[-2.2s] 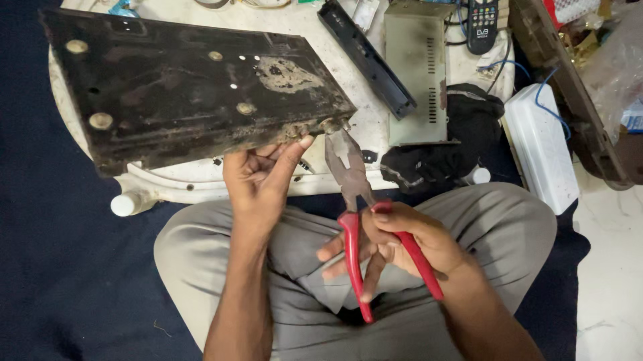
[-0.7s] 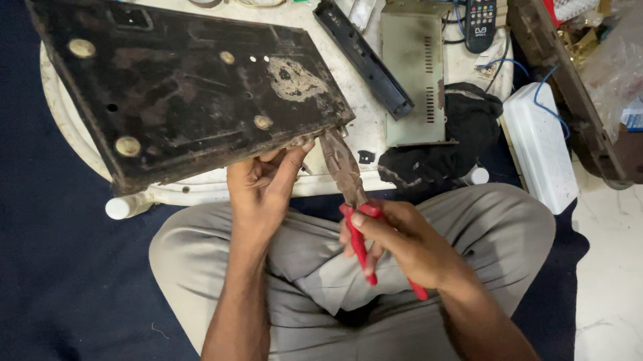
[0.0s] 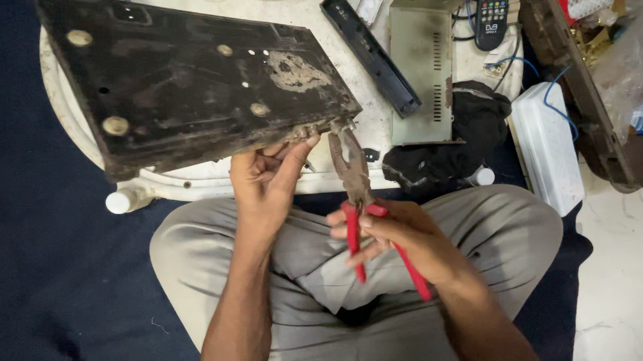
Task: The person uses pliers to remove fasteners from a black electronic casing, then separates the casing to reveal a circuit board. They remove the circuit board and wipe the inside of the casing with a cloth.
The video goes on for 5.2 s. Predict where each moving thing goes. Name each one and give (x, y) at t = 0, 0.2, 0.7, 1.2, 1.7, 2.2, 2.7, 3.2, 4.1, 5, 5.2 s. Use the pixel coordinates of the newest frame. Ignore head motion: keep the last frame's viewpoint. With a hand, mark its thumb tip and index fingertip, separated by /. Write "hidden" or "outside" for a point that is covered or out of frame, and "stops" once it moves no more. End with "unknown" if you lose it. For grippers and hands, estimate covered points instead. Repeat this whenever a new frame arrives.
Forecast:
red-handled pliers: (361, 201) (362, 202) (365, 205) (365, 202) (363, 208) (362, 206) (368, 212) (360, 208) stops
left hand: (306, 146)/(288, 121) (301, 147)/(278, 119) (306, 150)/(283, 116) (307, 149)/(294, 125) (301, 148)/(285, 121) (302, 153)/(291, 131) (302, 154)/(293, 130) (301, 156)/(292, 136) (303, 152)/(288, 134) stops
right hand: (366, 215)/(339, 210) (389, 218)/(343, 233) (386, 217)/(354, 254) (361, 215)/(344, 216) (388, 223)/(345, 244) (366, 227)/(351, 238) (395, 231)/(350, 251) (361, 228)/(350, 241) (378, 225)/(351, 260) (381, 223)/(345, 254) (362, 228)/(342, 243)

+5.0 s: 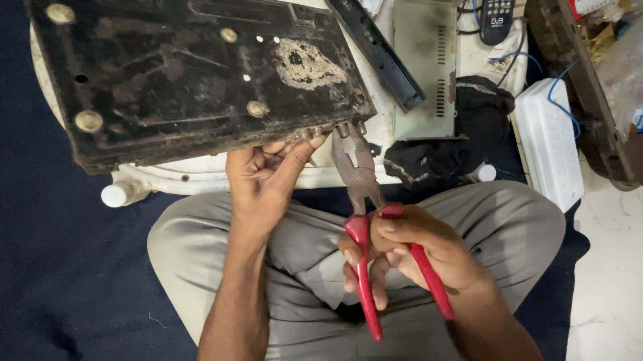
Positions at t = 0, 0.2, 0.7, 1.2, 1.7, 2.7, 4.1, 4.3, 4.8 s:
black metal casing: (201, 74) (199, 73) (190, 76) (196, 76) (197, 75) (200, 75) (197, 77) (186, 75) (193, 77)
left hand: (309, 146)/(297, 123) (307, 148)/(296, 123) (304, 148)/(290, 121) (310, 149)/(299, 124) (307, 149)/(296, 123) (310, 146)/(295, 120) (310, 145)/(298, 123) (303, 146)/(285, 117) (305, 149)/(295, 126)
right hand: (387, 220)/(348, 251) (366, 224)/(344, 239) (388, 226)/(346, 236) (367, 226)/(352, 230) (395, 220)/(398, 257) (397, 217)/(351, 241) (371, 223)/(345, 225) (382, 226)/(346, 239) (366, 226)/(346, 238)

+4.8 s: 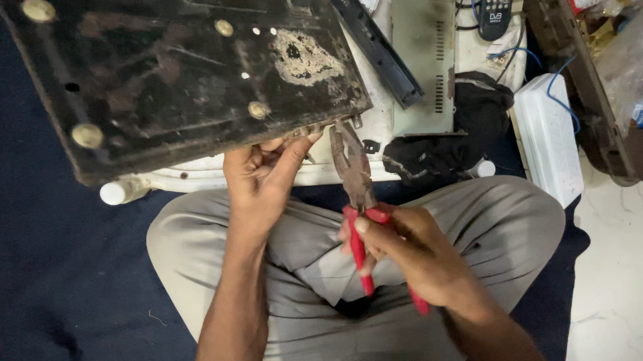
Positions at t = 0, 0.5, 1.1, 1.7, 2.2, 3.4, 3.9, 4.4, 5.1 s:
black metal casing: (189, 72) (189, 76) (189, 77) (188, 80) (178, 74) (192, 82) (189, 92) (181, 84) (177, 81)
red-handled pliers: (362, 202) (364, 203) (368, 199) (373, 193) (376, 210) (367, 205) (373, 197) (375, 195) (381, 217)
left hand: (303, 145)/(293, 122) (305, 144)/(292, 121) (306, 145)/(300, 122) (304, 141)/(296, 122) (303, 141)/(285, 114) (309, 143)/(297, 122) (311, 143)/(306, 129) (302, 140)/(282, 116) (300, 142)/(278, 113)
right hand: (364, 223)/(345, 235) (390, 218)/(394, 255) (364, 222)/(357, 225) (365, 214)/(355, 207) (408, 217)/(426, 253) (373, 226)/(351, 244) (361, 212)/(371, 212) (363, 213)/(379, 210) (409, 214)/(430, 254)

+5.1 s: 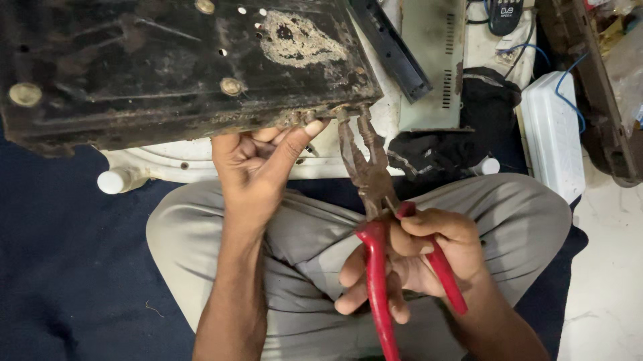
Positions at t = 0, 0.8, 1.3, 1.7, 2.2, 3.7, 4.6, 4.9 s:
black metal casing: (176, 62) (181, 61) (184, 65) (180, 65) (185, 53) (260, 82) (278, 79) (270, 67)
red-handled pliers: (385, 213) (388, 211) (371, 198) (373, 193) (357, 197) (389, 154) (377, 134) (354, 137)
left hand: (303, 133)/(282, 101) (309, 135)/(290, 108) (309, 134)/(287, 106) (309, 128)/(284, 108) (294, 108)/(252, 66) (308, 108)/(279, 76) (308, 106)/(301, 101) (273, 127)/(287, 123)
right hand: (414, 211)/(435, 252) (413, 212)/(434, 256) (366, 214)/(350, 228) (360, 210)/(368, 208) (353, 213)/(340, 228) (384, 169)/(354, 151) (373, 139)/(353, 152) (344, 149)/(329, 160)

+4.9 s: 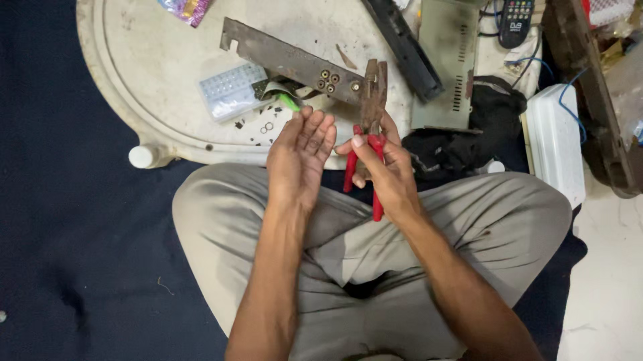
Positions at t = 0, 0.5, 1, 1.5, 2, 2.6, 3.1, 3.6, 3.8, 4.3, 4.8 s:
red-handled pliers: (370, 130) (362, 132) (358, 137) (363, 134) (364, 133) (377, 132) (374, 135) (371, 139) (373, 139) (377, 137) (376, 168)
left hand: (295, 120)/(307, 117) (300, 136)/(306, 117) (261, 128)/(262, 123) (243, 121)/(249, 112) (324, 114)/(307, 104) (351, 102)/(348, 87) (351, 106)/(342, 97) (349, 106)/(342, 96) (350, 108)/(342, 99) (319, 108)/(318, 107) (332, 102)/(320, 90)
right hand: (361, 141)/(345, 151) (354, 142)/(338, 155) (349, 145)/(335, 155) (352, 144)/(338, 158) (356, 138)/(341, 152) (374, 138)/(359, 156) (370, 141)/(355, 161) (370, 145)/(355, 165) (371, 144)/(355, 166) (380, 142)/(360, 135) (392, 170)/(388, 205)

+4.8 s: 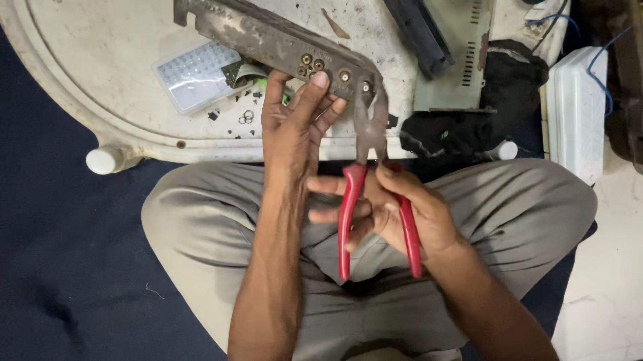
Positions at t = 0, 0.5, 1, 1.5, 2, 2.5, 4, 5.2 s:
black metal casing: (276, 42) (253, 35) (228, 25) (199, 22) (184, 31) (183, 34) (174, 41) (167, 30)
red-handled pliers: (374, 162) (371, 181) (371, 180) (370, 179) (376, 176) (374, 177) (371, 163) (370, 180)
left hand: (319, 81)/(304, 65) (322, 94)/(293, 53) (328, 103)/(300, 64) (317, 100)/(292, 66) (309, 101)/(295, 72) (305, 103)/(282, 72) (299, 99)/(275, 80) (298, 110)/(256, 66)
right hand: (392, 165)/(387, 206) (388, 190)/(380, 227) (394, 186)/(402, 228) (395, 176)/(405, 225) (402, 164)/(415, 216) (401, 163)/(422, 214) (361, 174)/(350, 181) (391, 182)/(357, 208)

